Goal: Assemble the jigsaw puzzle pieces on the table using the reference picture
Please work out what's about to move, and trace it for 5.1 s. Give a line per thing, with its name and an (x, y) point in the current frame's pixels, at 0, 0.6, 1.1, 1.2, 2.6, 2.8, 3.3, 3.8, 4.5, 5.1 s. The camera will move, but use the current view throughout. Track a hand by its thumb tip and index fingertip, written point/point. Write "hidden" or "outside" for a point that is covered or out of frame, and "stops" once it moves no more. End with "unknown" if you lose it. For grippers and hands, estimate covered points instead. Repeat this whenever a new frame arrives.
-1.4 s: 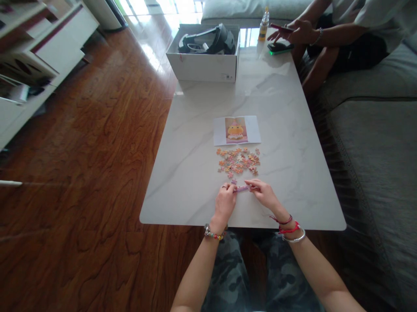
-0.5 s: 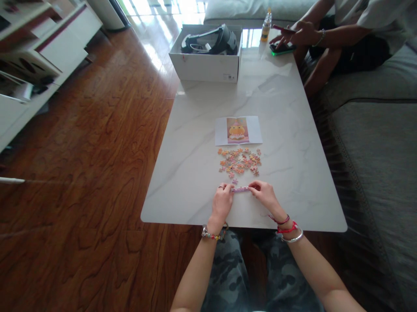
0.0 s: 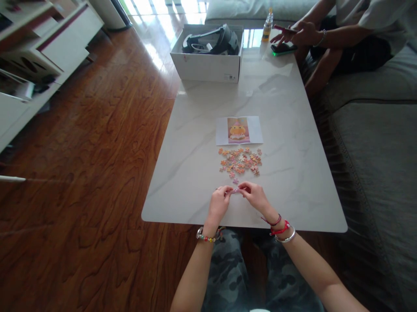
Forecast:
purple strip of joined puzzle pieces: (236, 190) (238, 191) (240, 190) (240, 190) (237, 193) (238, 194) (235, 206) (253, 187) (229, 191) (229, 193)
left hand: (232, 192)/(234, 192) (227, 190)/(229, 190) (239, 193)/(239, 188) (239, 193)/(239, 189) (236, 191)/(235, 193) (236, 192)/(235, 194) (232, 207)/(233, 208) (214, 196)/(214, 197) (225, 194)/(227, 191) (225, 195)/(227, 193)
right hand: (239, 190)/(238, 190) (242, 191)/(239, 191) (244, 191)/(242, 189) (245, 191)/(242, 188) (241, 194)/(239, 194) (242, 195)/(240, 195) (239, 206)/(237, 206) (254, 188)/(252, 185) (233, 189)/(232, 188) (233, 191)/(232, 191)

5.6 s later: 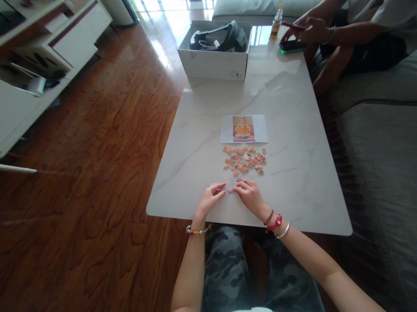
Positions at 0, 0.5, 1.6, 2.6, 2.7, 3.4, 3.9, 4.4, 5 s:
purple strip of joined puzzle pieces: (231, 191) (230, 190) (237, 183) (243, 186) (243, 187) (237, 188) stops
purple puzzle piece: (238, 179) (238, 179) (238, 179) (238, 179) (238, 179) (238, 179) (240, 179) (243, 188) (251, 178)
left hand: (226, 193)/(227, 186) (226, 194)/(225, 185) (241, 197)/(239, 197) (242, 202)/(246, 189) (241, 202)/(244, 190) (239, 202)/(243, 190) stops
right hand: (236, 191)/(233, 192) (238, 196)/(233, 190) (246, 198)/(242, 188) (249, 190)/(245, 186) (247, 191)/(244, 189) (249, 184)/(246, 185) (240, 180)/(240, 179) (246, 187)/(243, 189) (250, 183)/(246, 182)

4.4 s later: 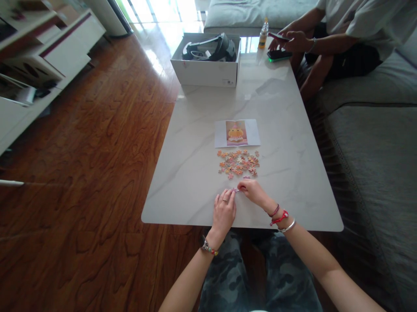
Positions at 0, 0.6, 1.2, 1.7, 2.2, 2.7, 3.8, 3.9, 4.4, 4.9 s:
purple puzzle piece: (238, 190) (245, 180) (247, 177) (247, 177) (246, 178) (237, 192) (244, 184) stops
left hand: (233, 204)/(237, 192) (233, 204)/(237, 192) (232, 205)/(236, 192) (232, 205)/(236, 192) (232, 205)/(235, 192) (232, 206)/(234, 193) (233, 204)/(238, 193) (233, 204)/(237, 193) (230, 157)/(231, 152) (227, 152)/(227, 148)
right hand: (241, 189)/(238, 192) (244, 185)/(241, 185) (250, 189)/(250, 191) (249, 188)/(248, 191) (246, 179)/(245, 179) (238, 192)/(236, 193) (248, 188)/(244, 182) (246, 189)/(242, 182) (250, 154)/(247, 154) (251, 149)/(248, 149)

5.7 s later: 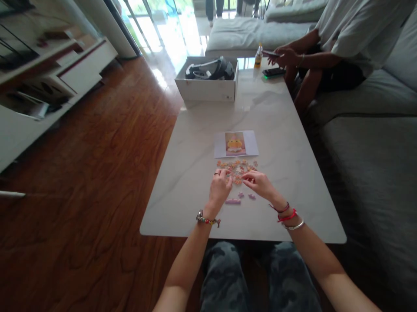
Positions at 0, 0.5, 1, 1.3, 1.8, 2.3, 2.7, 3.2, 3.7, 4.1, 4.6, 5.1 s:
purple puzzle piece: (251, 197) (251, 197) (251, 197) (251, 197) (251, 197) (251, 197) (250, 199) (241, 201) stops
left hand: (231, 180)/(232, 177) (235, 207)/(237, 205) (236, 207)/(236, 203) (234, 207)/(234, 203) (234, 206)/(235, 207) (240, 206)/(241, 200) (238, 207)/(239, 204) (239, 209)/(242, 203) (239, 215)/(242, 204) stops
right hand: (244, 184)/(242, 182) (244, 201)/(244, 200) (247, 198)/(246, 196) (241, 207)/(239, 203) (238, 205)/(236, 206) (258, 187)/(257, 186) (251, 201)/(252, 201) (243, 204)/(243, 206) (244, 204)/(243, 206) (245, 205)/(242, 207) (248, 207)/(243, 197) (246, 210)/(242, 207)

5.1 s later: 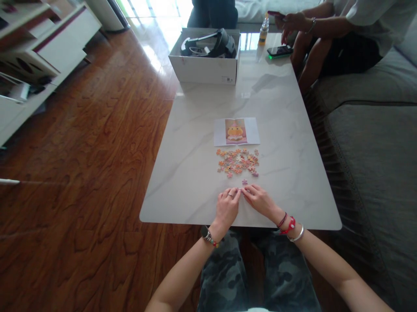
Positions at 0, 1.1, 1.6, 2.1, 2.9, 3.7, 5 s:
purple puzzle piece: (244, 182) (248, 189) (247, 190) (246, 191) (250, 190) (251, 190) hidden
purple corner puzzle piece: (255, 174) (255, 174) (255, 174) (255, 174) (254, 179) (255, 190) (253, 189)
left hand: (238, 200)/(242, 191) (238, 202)/(245, 191) (239, 203)/(245, 192) (241, 203)/(247, 192) (242, 198)/(250, 189) stops
right hand: (246, 196)/(241, 193) (250, 192)/(248, 191) (248, 192)/(246, 193) (248, 200)/(244, 194) (256, 179)/(254, 179) (257, 189)/(253, 190) (255, 196)/(249, 193)

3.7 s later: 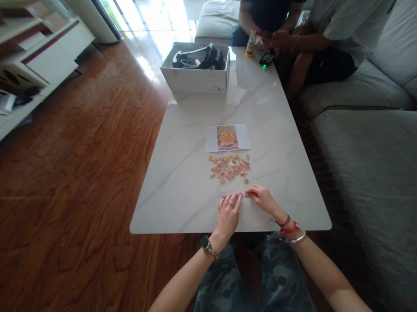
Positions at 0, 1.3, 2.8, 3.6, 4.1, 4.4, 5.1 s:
left hand: (237, 208)/(242, 197) (238, 207)/(244, 196) (222, 162)/(224, 157) (217, 162)/(218, 157) (217, 162)/(218, 157) (217, 163)/(218, 158) (222, 198)/(224, 193)
right hand: (249, 194)/(246, 195) (248, 201)/(242, 198) (245, 158)/(239, 156) (244, 155)/(239, 154) (244, 155)/(240, 154) (244, 156)/(239, 154) (244, 190)/(240, 190)

